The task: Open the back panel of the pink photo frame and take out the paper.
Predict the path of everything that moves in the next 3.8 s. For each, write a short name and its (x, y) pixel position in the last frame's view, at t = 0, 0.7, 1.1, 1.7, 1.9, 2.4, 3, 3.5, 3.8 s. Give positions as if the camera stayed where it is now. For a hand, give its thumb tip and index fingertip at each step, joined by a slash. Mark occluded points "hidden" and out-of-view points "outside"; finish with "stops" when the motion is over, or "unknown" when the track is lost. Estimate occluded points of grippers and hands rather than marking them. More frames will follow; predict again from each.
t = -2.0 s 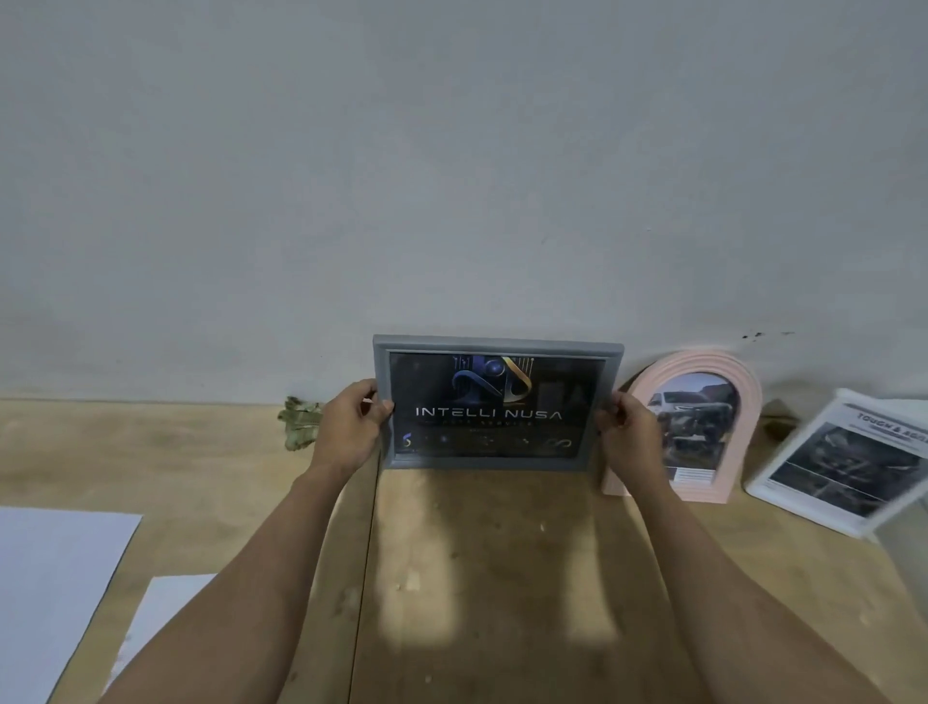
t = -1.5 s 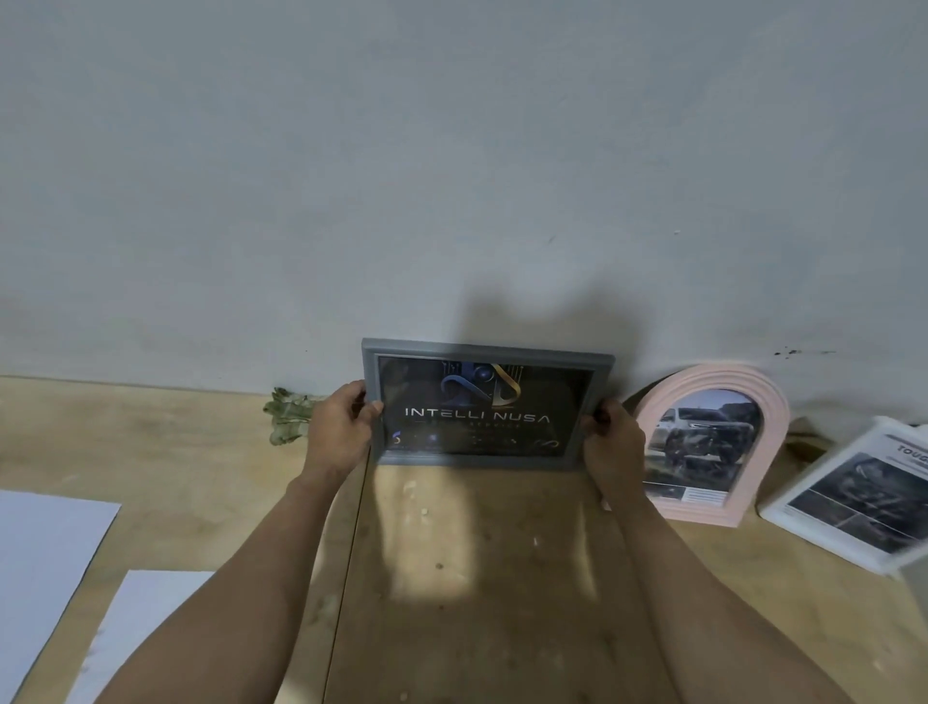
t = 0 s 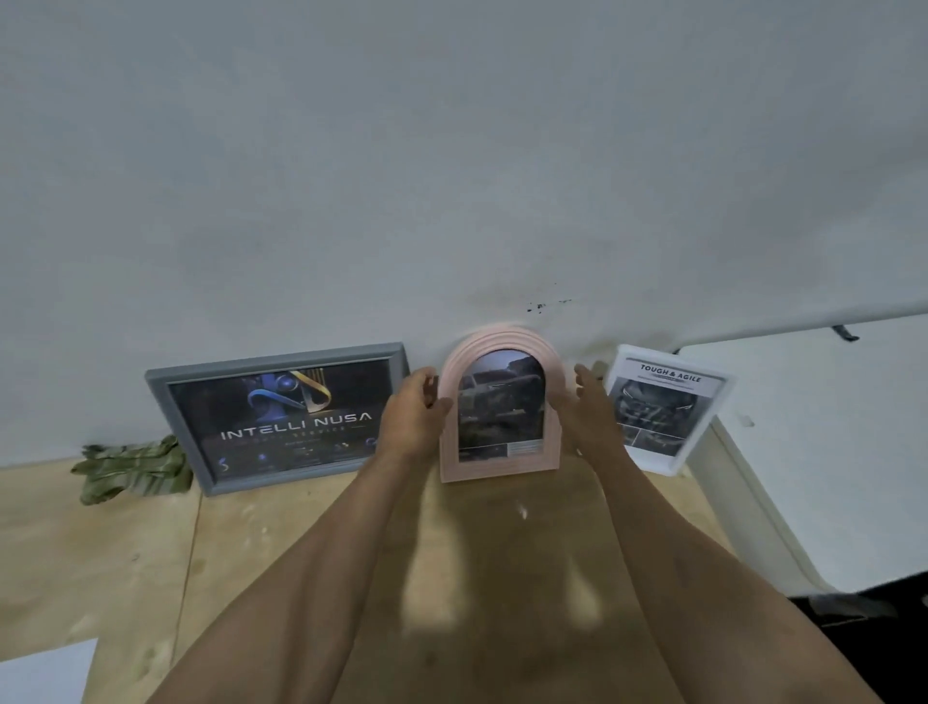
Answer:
pink arched photo frame: (500, 404) (519, 415) (445, 526) outside outside outside (438, 693) (436, 672) (436, 672)
brown arched back panel: hidden hidden (443, 511) outside outside outside outside outside outside
arched paper printed 'Advanced': (500, 404) (517, 420) hidden hidden hidden hidden (420, 685) (428, 680) (428, 680)
left hand: (447, 399)/(438, 378) (453, 392)/(456, 392) (397, 504)/(411, 494) outside outside outside outside outside outside
right hand: (553, 386)/(572, 367) (579, 415)/(575, 408) (471, 592)/(471, 554) (467, 678)/(451, 700) (464, 692)/outside outside outside outside/(453, 702) outside

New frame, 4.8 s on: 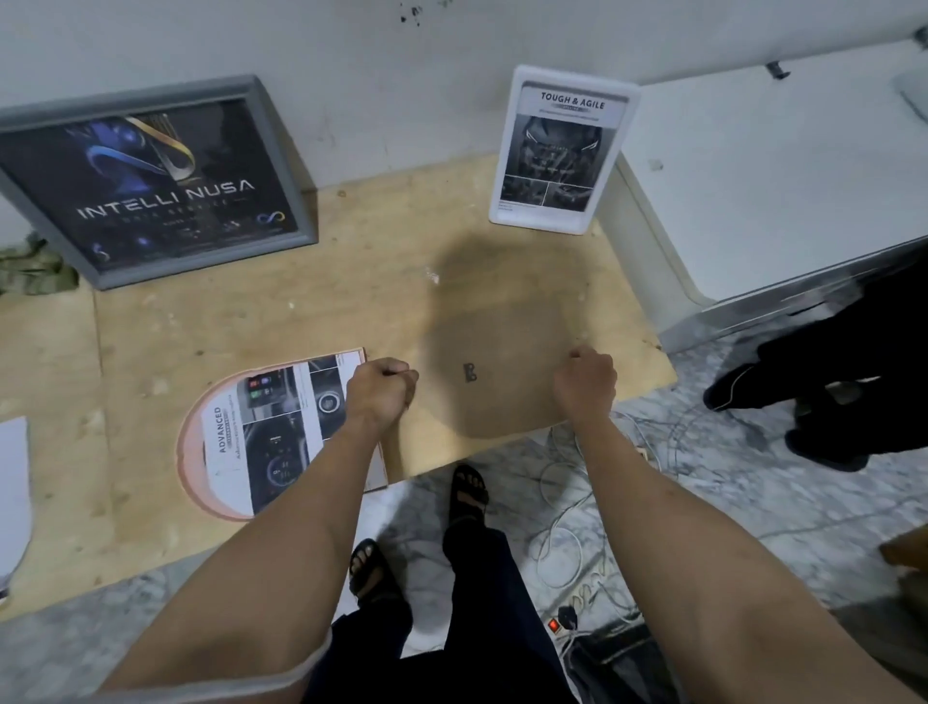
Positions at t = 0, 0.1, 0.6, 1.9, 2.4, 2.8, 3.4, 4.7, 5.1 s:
arched paper printed 'Advanced': (283, 434) (283, 434) (286, 440) (97, 406) outside outside outside stops
arched truck picture with white back: (12, 501) (12, 501) (12, 501) (12, 501) (12, 501) (12, 501) outside outside (93, 394)
left hand: (417, 380)/(411, 377) (390, 390)/(394, 386) (237, 452)/(203, 455) outside outside outside outside outside outside
right hand: (573, 367)/(567, 358) (539, 376)/(528, 372) (344, 459)/(353, 432) (139, 358)/(144, 359) outside outside outside outside (146, 359)/(149, 364)

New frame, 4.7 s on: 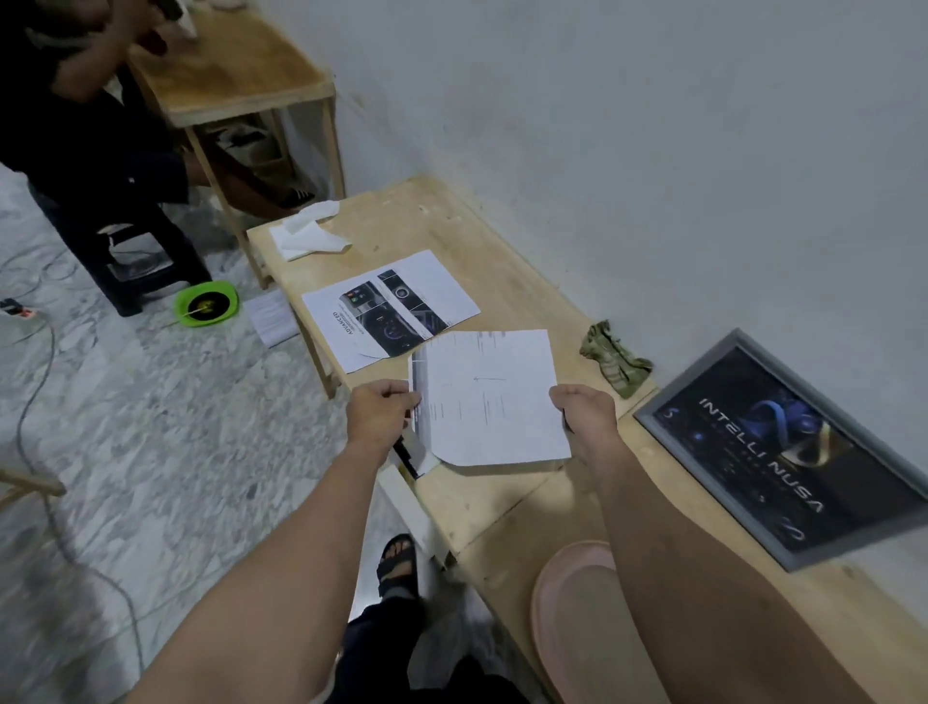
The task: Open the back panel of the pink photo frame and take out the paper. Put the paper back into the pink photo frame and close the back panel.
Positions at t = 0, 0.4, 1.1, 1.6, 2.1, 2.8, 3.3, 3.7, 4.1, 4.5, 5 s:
pink arched photo frame: (594, 631) (594, 631) (594, 631) (594, 631) (594, 631) (594, 631) (594, 631) (594, 631) (594, 631) (608, 643) (640, 617)
brown arched back panel: hidden hidden outside outside outside outside outside (642, 661) (629, 659) (636, 656) (674, 630)
arched truck picture with white back: (486, 398) (602, 489) (625, 669) (627, 660) (632, 673) (618, 680) (618, 680) hidden hidden hidden hidden
left hand: (415, 398)/(413, 395) (534, 442)/(535, 437) (583, 583)/(590, 579) (576, 577)/(588, 585) (620, 597)/(634, 597) outside (689, 666)/(706, 672) (567, 563)/(578, 566) (568, 563)/(578, 561) (584, 583)/(582, 575) (603, 600)/(635, 542)
right hand: (552, 398)/(549, 395) (671, 539)/(667, 541) outside outside outside outside outside outside outside outside outside

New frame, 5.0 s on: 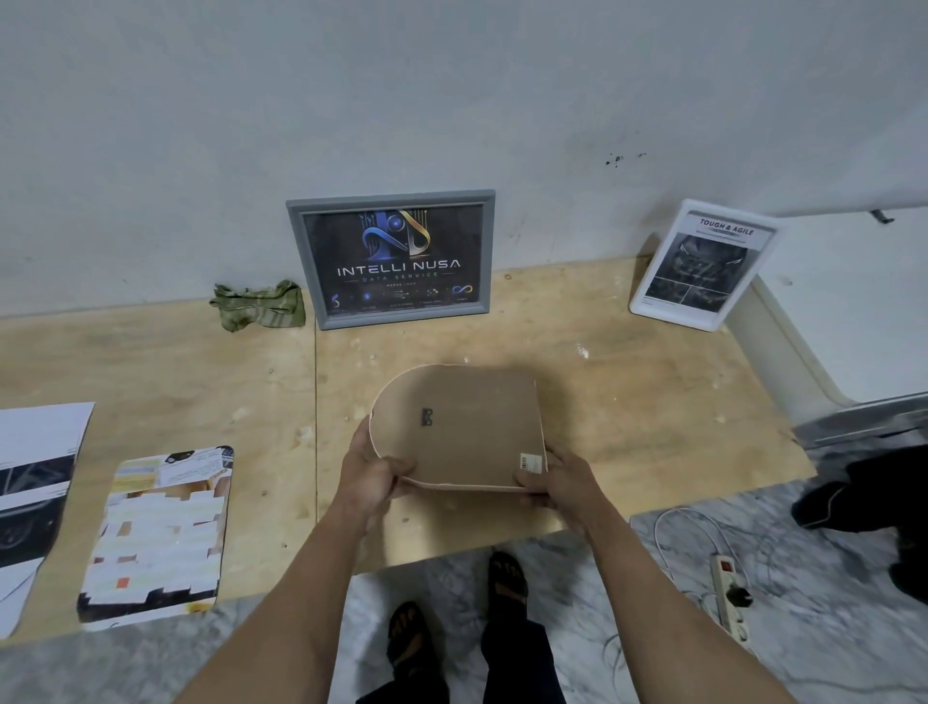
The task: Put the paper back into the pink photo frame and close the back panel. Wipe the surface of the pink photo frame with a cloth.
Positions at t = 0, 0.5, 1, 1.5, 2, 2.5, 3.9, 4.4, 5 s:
pink arched photo frame: (458, 433) (468, 447) (456, 426) (402, 344) (332, 343) (155, 392) (206, 340) (220, 277) (191, 178)
brown arched back panel: (458, 427) (468, 446) (456, 425) hidden hidden hidden hidden hidden hidden
arched truck picture with white back: hidden hidden hidden (385, 336) (333, 337) (155, 389) (203, 336) (215, 267) (186, 166)
green cloth: (258, 306) (258, 306) (258, 306) (258, 306) (258, 306) (253, 300) (204, 232) (260, 286) (266, 277)
left hand: (413, 468)/(393, 410) (397, 449)/(396, 446) (379, 440)/(378, 429) (335, 322)/(346, 321) (256, 369)/(269, 364) (66, 419)/(87, 412) (77, 345)/(111, 346) (93, 288)/(126, 296) (17, 173)/(68, 180)
right hand: (514, 479)/(528, 438) (536, 422)/(537, 421) (521, 405)/(520, 396) (428, 367)/(420, 371) (405, 285)/(414, 337) (227, 308)/(234, 314) (231, 242)/(142, 212) (261, 280)/(171, 265) (272, 275)/(184, 273)

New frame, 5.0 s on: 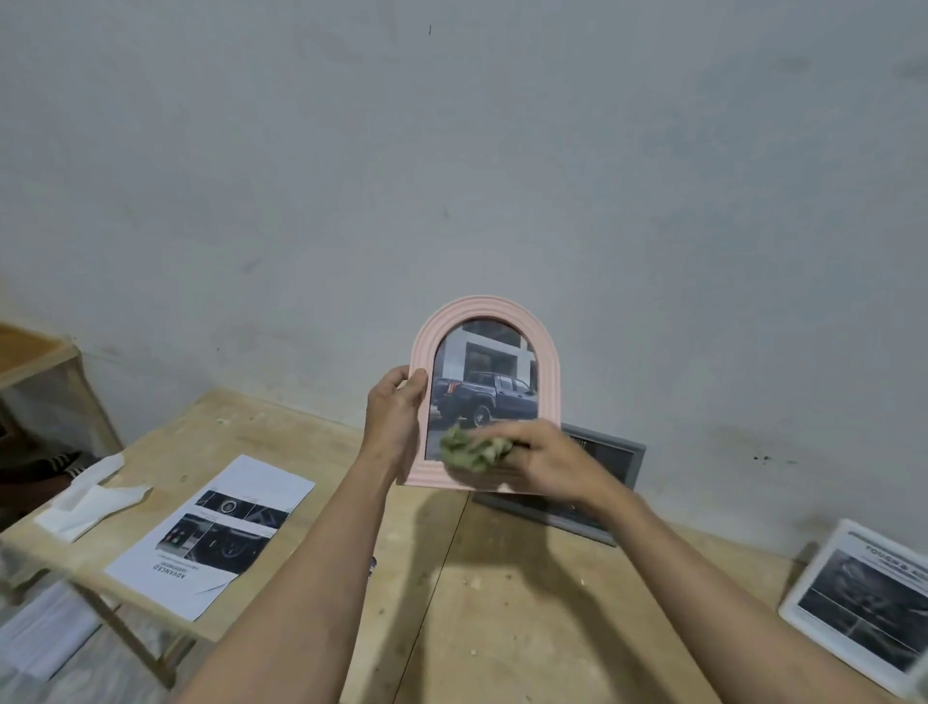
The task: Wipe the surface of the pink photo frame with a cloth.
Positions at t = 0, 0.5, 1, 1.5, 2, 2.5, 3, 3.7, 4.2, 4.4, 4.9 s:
pink arched photo frame: (483, 395) (487, 345) (504, 357) (508, 365) (498, 363) (482, 352) (476, 342) (511, 365) (498, 354) (520, 349) (491, 334)
arched truck picture with white back: (483, 389) (488, 339) (505, 354) (509, 358) (495, 360) (482, 346) (477, 339) (511, 364) (496, 319) (517, 349) (491, 331)
green cloth: (473, 449) (465, 418) (538, 388) (472, 436) (533, 363) (471, 433) (518, 369) (502, 258) (504, 357) (525, 248) (556, 277)
left hand: (424, 375)/(437, 382) (425, 330)/(436, 338) (445, 334)/(457, 342) (446, 347)/(460, 356) (433, 348)/(444, 359) (422, 332)/(430, 342) (420, 322)/(429, 333) (447, 335)/(461, 348) (440, 331)/(451, 346) (458, 316)/(472, 327) (424, 316)/(439, 324)
right hand: (500, 452)/(464, 436) (499, 432)/(456, 409) (555, 379)/(526, 384) (490, 444)/(454, 431) (572, 369)/(527, 360) (509, 448)/(448, 412) (531, 383)/(525, 374) (537, 293)/(499, 248) (525, 371)/(481, 332) (558, 294)/(517, 232) (578, 303)/(545, 248)

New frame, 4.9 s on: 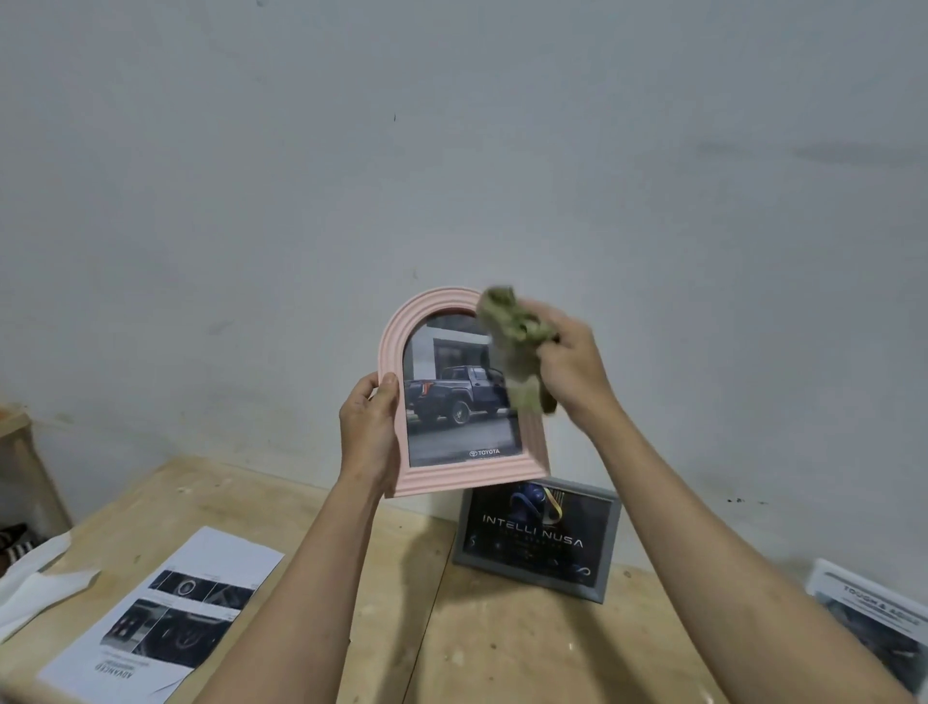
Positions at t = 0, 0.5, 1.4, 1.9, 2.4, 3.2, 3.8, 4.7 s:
pink arched photo frame: (460, 392) (435, 404) (401, 410) (341, 503) (308, 533) (317, 538) (436, 528) (699, 558)
arched truck picture with white back: (460, 389) (435, 399) (400, 405) (333, 500) (308, 530) (317, 536) (437, 526) (698, 558)
green cloth: (515, 341) (469, 466) (394, 477) (367, 510) (401, 479) (389, 507) (415, 505) (464, 503)
left hand: (393, 377)/(408, 385) (375, 388)/(387, 395) (342, 407)/(354, 410) (289, 498)/(301, 499) (262, 528)/(273, 528) (269, 531)/(279, 535) (382, 527)/(384, 532) (645, 545)/(648, 546)
right hand: (541, 361)/(506, 309) (486, 491)/(452, 464) (413, 504)/(362, 477) (373, 511)/(363, 490) (402, 480)/(395, 476) (382, 517)/(380, 512) (486, 528)/(482, 527) (758, 586)/(746, 577)

